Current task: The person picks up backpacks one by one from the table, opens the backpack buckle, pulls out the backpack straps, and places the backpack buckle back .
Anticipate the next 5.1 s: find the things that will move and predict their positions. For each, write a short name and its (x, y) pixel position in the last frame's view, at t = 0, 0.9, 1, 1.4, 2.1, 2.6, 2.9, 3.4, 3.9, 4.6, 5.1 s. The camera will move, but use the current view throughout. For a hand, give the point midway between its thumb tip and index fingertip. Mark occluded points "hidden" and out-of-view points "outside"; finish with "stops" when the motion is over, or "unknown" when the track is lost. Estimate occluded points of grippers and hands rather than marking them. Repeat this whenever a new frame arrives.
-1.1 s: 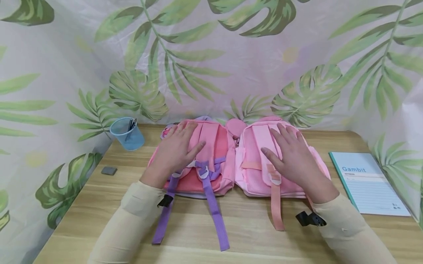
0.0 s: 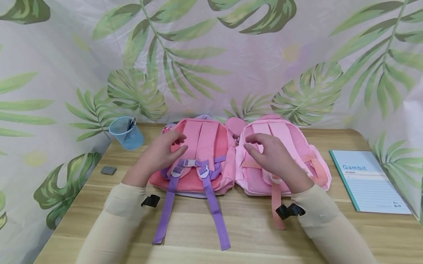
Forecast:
left hand: (179, 143) (178, 160) (178, 161) (180, 162) (181, 163) stops
right hand: (238, 143) (200, 154) (196, 156) (190, 160) (187, 165) (186, 165) (187, 165) (188, 165) (188, 165) (189, 164) (188, 161)

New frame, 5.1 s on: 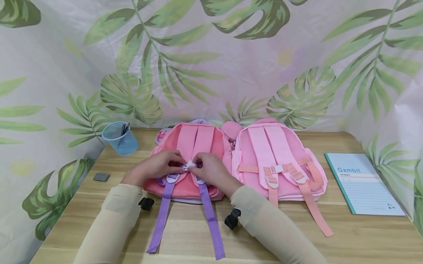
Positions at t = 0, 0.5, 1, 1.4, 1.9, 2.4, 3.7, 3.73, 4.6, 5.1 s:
left hand: (179, 169) (179, 169) (179, 168) (179, 169) (179, 169) (179, 169) (173, 164) (173, 163) (170, 160) (170, 159)

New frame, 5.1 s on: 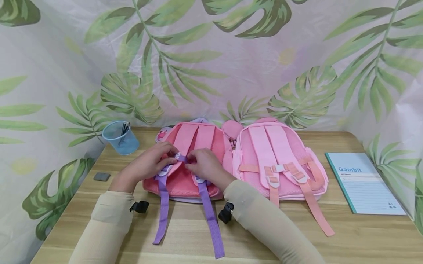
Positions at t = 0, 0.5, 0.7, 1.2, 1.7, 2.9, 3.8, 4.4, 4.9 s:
right hand: (179, 161) (179, 159) (179, 157) (176, 152) (179, 153) (173, 154) (171, 154) (169, 155) (174, 154)

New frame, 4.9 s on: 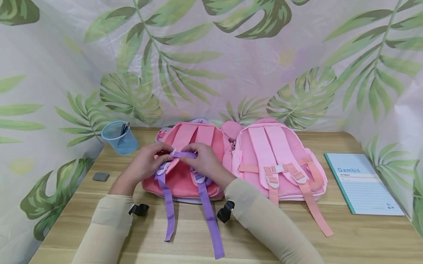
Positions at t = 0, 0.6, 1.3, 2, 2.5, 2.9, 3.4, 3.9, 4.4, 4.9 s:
left hand: (167, 154) (167, 155) (168, 157) (169, 159) (168, 159) (170, 159) (170, 158) (170, 158) (171, 160) (171, 163)

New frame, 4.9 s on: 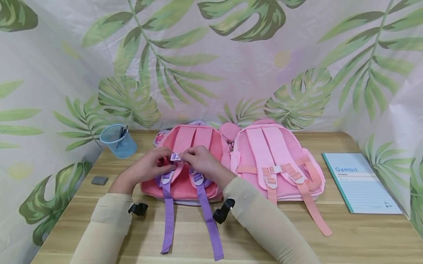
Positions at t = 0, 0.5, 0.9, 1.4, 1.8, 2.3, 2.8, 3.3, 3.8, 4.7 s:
left hand: (169, 165) (169, 158) (168, 156) (167, 155) (167, 155) (165, 155) (165, 155) (165, 155) (166, 156) (168, 159)

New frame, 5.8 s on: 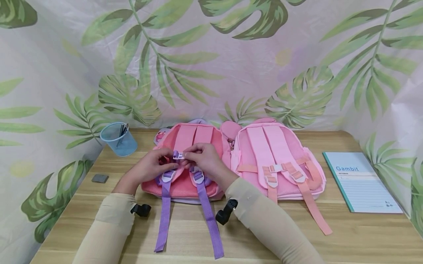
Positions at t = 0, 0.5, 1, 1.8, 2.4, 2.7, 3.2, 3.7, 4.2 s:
right hand: (176, 153) (177, 152) (178, 152) (178, 154) (182, 159) (181, 158) stops

